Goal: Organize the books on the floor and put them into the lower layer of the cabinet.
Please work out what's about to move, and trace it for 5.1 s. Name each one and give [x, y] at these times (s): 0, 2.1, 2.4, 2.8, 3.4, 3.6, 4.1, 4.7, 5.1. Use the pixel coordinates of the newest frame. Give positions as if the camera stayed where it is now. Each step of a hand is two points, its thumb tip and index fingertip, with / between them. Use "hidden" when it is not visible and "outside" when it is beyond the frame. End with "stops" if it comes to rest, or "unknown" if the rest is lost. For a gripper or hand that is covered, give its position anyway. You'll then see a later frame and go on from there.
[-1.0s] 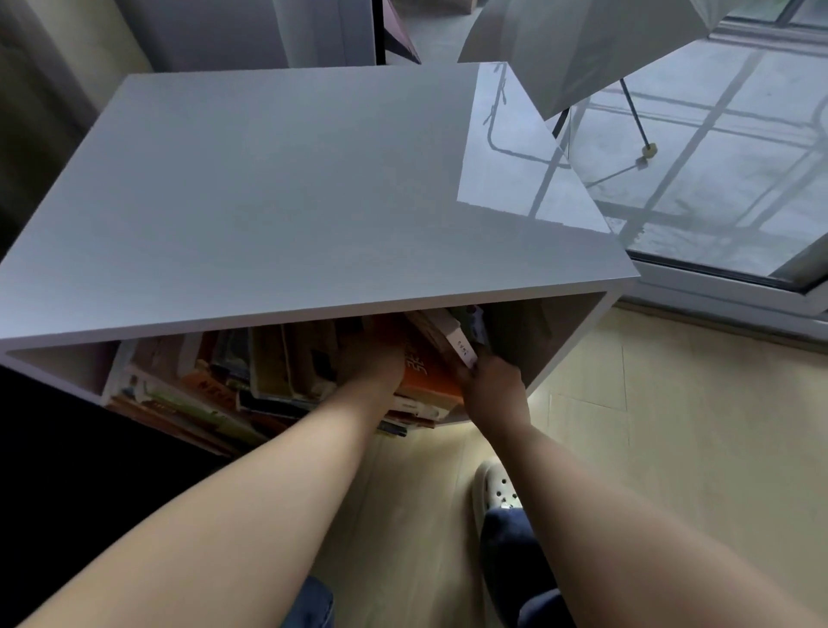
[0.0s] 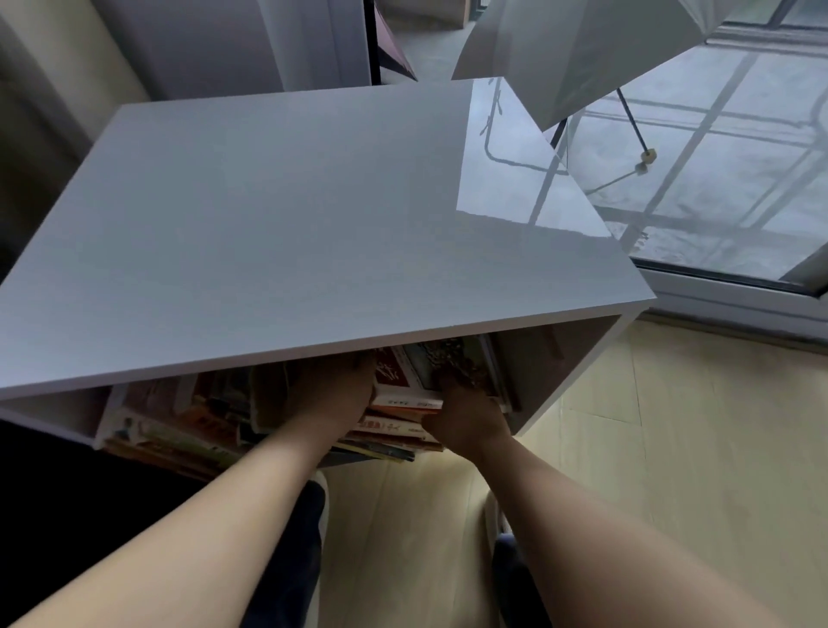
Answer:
red and white illustrated magazine: [433, 375] [434, 371] [417, 366] [432, 365] [441, 366] [453, 365] [452, 380] outside [235, 416]
left hand: [375, 345]/[370, 370] [253, 440]/[287, 436] [366, 416]/[380, 419] [380, 375]/[388, 365] [386, 363]/[384, 378] [418, 350]/[419, 365] [415, 345]/[412, 350] outside/[207, 626] unknown
right hand: [424, 412]/[428, 377] [413, 402]/[401, 420] [445, 369]/[442, 379] [467, 387]/[461, 401] [476, 392]/[467, 397] [474, 394]/[470, 402] [474, 416]/[470, 403] [359, 623]/[473, 450] unknown

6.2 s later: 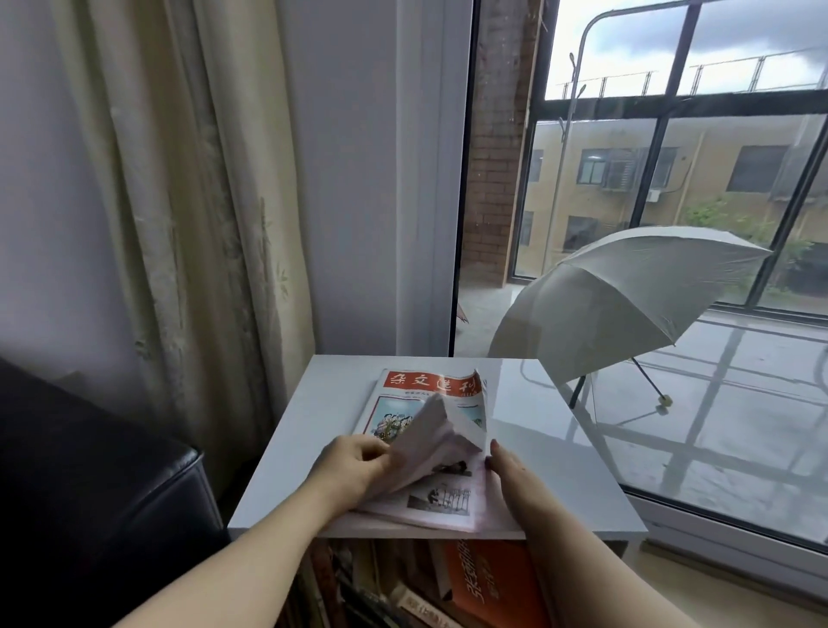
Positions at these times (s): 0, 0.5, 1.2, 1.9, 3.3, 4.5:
red and white illustrated magazine: [427, 447] [399, 433] [403, 435] [413, 436] [469, 526] outside
left hand: [409, 450]/[403, 465] [315, 423]/[325, 426] [323, 436]/[333, 438] [344, 430]/[357, 444] [451, 577]/[432, 566] outside/[395, 606]
right hand: [493, 443]/[480, 452] [475, 446]/[467, 447] [477, 450]/[475, 446] [484, 438]/[477, 442] [520, 570]/[542, 548] outside

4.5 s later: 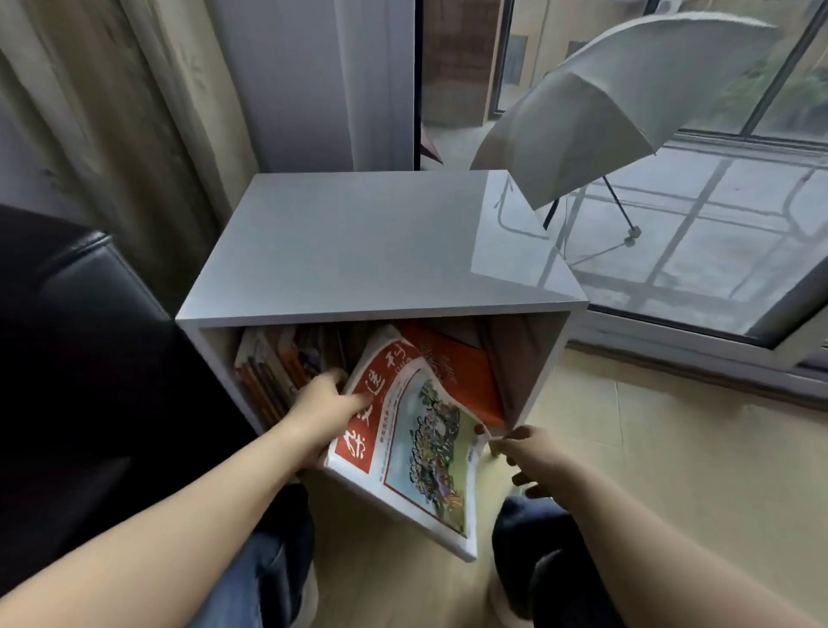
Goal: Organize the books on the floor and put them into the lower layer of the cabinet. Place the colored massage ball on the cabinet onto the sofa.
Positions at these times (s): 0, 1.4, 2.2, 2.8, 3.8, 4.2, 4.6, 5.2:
red and white illustrated magazine: [414, 440] [463, 358] [441, 355] [447, 361] [447, 361] hidden hidden hidden
left hand: [376, 392]/[357, 379] [439, 350]/[425, 349] [412, 370]/[397, 346] [366, 406]/[350, 374] [403, 188]/[414, 189] [447, 66]/[455, 73] outside unknown
right hand: [494, 437]/[497, 448] [485, 398]/[481, 405] [458, 392]/[454, 399] [470, 425]/[467, 425] [481, 208]/[475, 207] [528, 89]/[522, 91] outside unknown

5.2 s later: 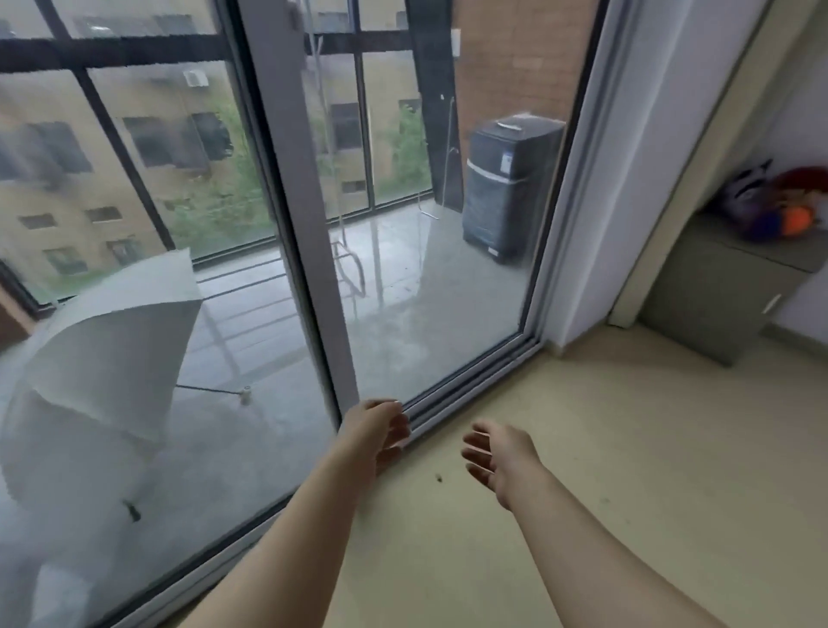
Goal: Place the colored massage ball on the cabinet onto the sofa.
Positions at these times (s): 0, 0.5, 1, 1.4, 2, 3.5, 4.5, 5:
blue and pink spiky ball: [765, 225] [765, 225] [765, 225] [765, 225] [765, 225] [767, 223] [746, 168] [727, 190]
orange and green spiky ball: [794, 220] [794, 220] [794, 220] [794, 220] [794, 220] [799, 222] [754, 164] [741, 182]
clear glass dish: hidden hidden hidden [767, 247] [767, 247] [766, 249] [732, 193] [716, 214]
left hand: [398, 405]/[406, 406] [580, 260]/[583, 260] [689, 213]/[691, 214] [740, 195]/[740, 196] [765, 191]/[767, 190] [772, 213]/[742, 225] [743, 159]/[727, 169] [726, 178]/[705, 191]
right hand: [475, 428]/[468, 428] [656, 287]/[653, 285] [729, 240]/[729, 237] [779, 217]/[779, 214] [808, 207]/[806, 207] [803, 216]/[800, 226] [770, 154]/[746, 165] [751, 173]/[736, 180]

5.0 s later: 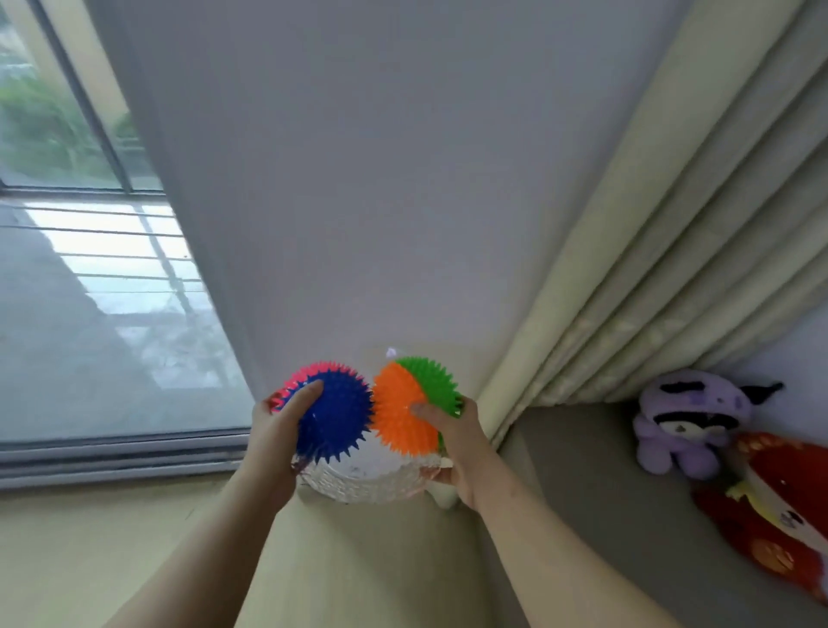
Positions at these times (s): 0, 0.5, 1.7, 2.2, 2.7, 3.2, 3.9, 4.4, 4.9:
blue and pink spiky ball: [326, 412] outside hidden hidden hidden hidden hidden hidden hidden
orange and green spiky ball: [415, 405] [76, 439] hidden hidden hidden hidden hidden hidden hidden
clear glass dish: [370, 440] [39, 500] hidden hidden hidden hidden hidden hidden hidden
left hand: [317, 383]/[300, 386] outside unknown
right hand: [405, 401]/[437, 393] [24, 450]/[108, 410] unknown

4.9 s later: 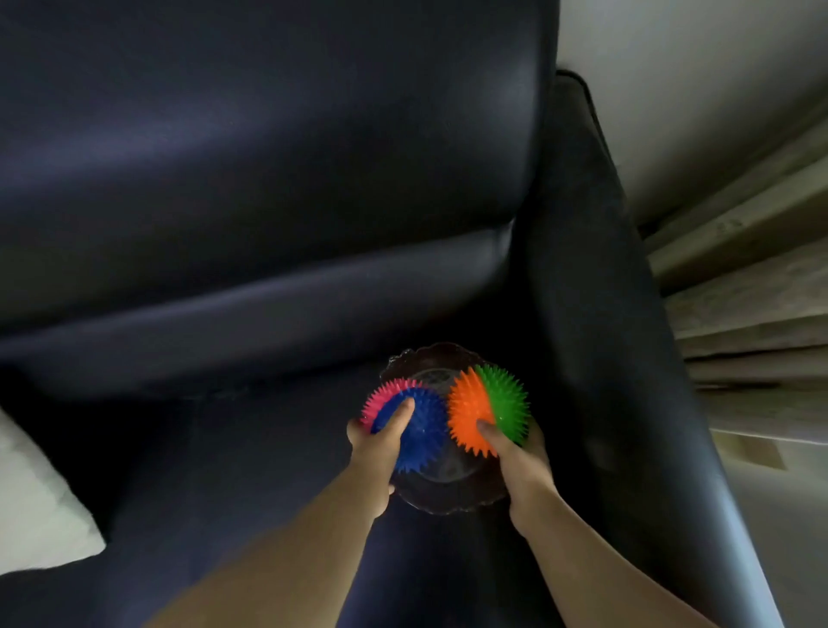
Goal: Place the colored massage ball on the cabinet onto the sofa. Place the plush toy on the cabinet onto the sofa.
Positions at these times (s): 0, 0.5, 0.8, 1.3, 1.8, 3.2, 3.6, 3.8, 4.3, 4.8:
clear glass dish: [444, 431] [443, 432] [444, 432] [438, 478] [438, 478] hidden hidden hidden hidden hidden
left hand: [408, 397]/[370, 418] [396, 385]/[359, 425] [389, 412]/[372, 427] [374, 534]/[377, 526] outside unknown
right hand: [473, 423]/[502, 406] [493, 423]/[484, 441] [503, 438]/[491, 444] [506, 610]/[497, 580] outside unknown

